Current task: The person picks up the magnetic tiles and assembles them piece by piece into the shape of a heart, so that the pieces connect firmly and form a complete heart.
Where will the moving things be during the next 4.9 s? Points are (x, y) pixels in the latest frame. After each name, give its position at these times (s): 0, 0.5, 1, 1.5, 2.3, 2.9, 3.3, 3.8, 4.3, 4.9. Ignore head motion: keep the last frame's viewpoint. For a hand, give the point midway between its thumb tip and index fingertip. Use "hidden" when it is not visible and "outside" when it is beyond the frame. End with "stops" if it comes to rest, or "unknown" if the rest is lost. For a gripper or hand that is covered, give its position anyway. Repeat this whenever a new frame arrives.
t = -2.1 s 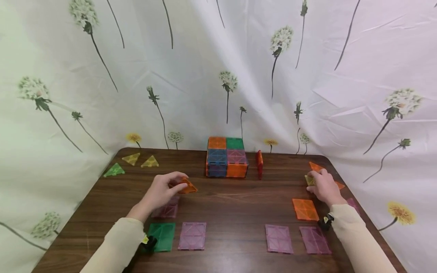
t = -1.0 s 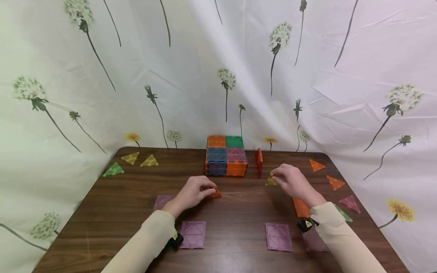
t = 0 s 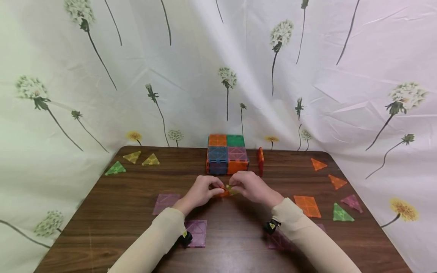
green triangle tile: (341, 214) (341, 214) (341, 214) (341, 214) (337, 209) (340, 213) (338, 209) (325, 199) (299, 188) (266, 191)
right hand: (223, 188) (222, 189) (233, 185) (276, 184) (320, 207) (325, 212) (324, 208) (320, 197) (296, 185) (260, 187)

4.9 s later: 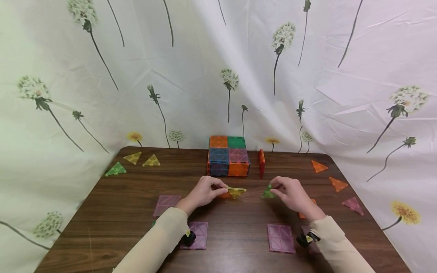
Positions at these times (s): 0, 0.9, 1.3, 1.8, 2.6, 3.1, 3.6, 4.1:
orange triangle tile: (226, 195) (226, 195) (226, 195) (226, 196) (255, 160) (275, 146) (273, 158) (274, 157)
yellow triangle tile: (236, 192) (236, 192) (236, 192) (236, 194) (266, 165) (283, 152) (276, 160) (276, 158)
green triangle tile: (268, 193) (246, 196) (246, 195) (245, 198) (273, 173) (288, 161) (278, 168) (276, 166)
yellow triangle tile: (152, 162) (152, 162) (152, 162) (152, 162) (152, 162) (154, 161) (156, 167) (158, 170)
left hand: (219, 190) (219, 190) (219, 190) (219, 192) (177, 173) (154, 169) (150, 171) (150, 175)
right hand: (261, 189) (240, 192) (241, 197) (241, 201) (270, 178) (282, 166) (273, 173) (269, 173)

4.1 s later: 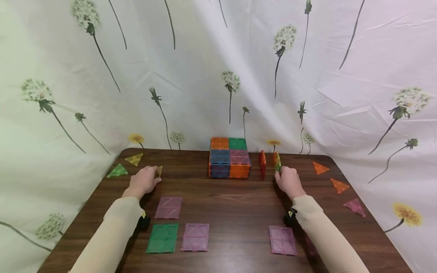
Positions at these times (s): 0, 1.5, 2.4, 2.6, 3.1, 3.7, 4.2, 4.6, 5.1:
yellow triangle tile: (159, 171) (172, 179) (208, 192) (212, 194) (217, 197) (222, 199) (224, 199) stops
purple triangle tile: (355, 206) hidden (347, 205) (347, 207) (344, 204) (310, 187) (270, 189) (250, 195) (240, 197)
left hand: (152, 176) (164, 172) (198, 186) (202, 188) (207, 191) (212, 195) (212, 195) (215, 196) (216, 196)
right hand: (270, 175) (323, 190) (336, 205) (334, 206) (330, 205) (297, 188) (262, 190) (243, 194) (234, 196)

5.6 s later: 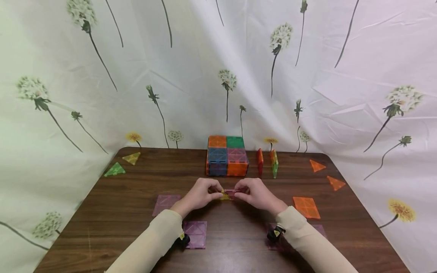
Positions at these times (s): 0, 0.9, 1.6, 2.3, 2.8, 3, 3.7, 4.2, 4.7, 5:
orange triangle tile: (336, 183) (336, 183) (334, 183) (332, 183) (333, 186) (333, 185) (310, 187) (287, 187) (263, 194) (252, 197)
right hand: (226, 193) (241, 191) (306, 180) (321, 184) (320, 187) (319, 187) (304, 184) (280, 185) (257, 191) (246, 193)

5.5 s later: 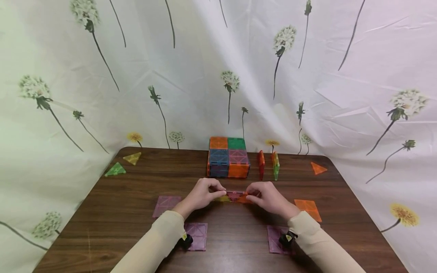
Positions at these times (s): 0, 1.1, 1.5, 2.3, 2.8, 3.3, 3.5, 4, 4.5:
yellow triangle tile: (225, 199) (224, 200) (237, 187) (289, 153) (288, 162) stops
purple triangle tile: (235, 195) (235, 197) (249, 188) (297, 157) (292, 164) (289, 162) stops
orange triangle tile: (244, 199) (245, 201) (259, 195) (300, 170) (295, 175) (289, 174) stops
green triangle tile: (116, 170) (116, 170) (116, 170) (116, 170) (119, 168) (128, 178) stops
left hand: (217, 192) (217, 192) (204, 186) (145, 171) (123, 176) (123, 179) (125, 180) (125, 181) (121, 177)
right hand: (237, 196) (235, 197) (250, 189) (296, 161) (289, 167) (282, 167) stops

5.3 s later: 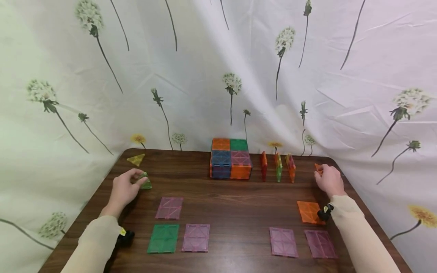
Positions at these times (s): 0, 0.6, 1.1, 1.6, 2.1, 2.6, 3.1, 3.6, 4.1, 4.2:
green triangle tile: (145, 183) (182, 187) (201, 196) (210, 199) (213, 200) (217, 201) (225, 200) (228, 196) stops
orange triangle tile: (318, 168) (318, 171) (324, 177) (326, 187) (312, 182) (274, 191) (245, 201) (236, 200) stops
left hand: (137, 176) (173, 182) (194, 190) (202, 193) (205, 195) (210, 194) (219, 193) (227, 195) stops
right hand: (308, 171) (310, 175) (314, 180) (320, 184) (304, 179) (266, 190) (238, 200) (230, 201) stops

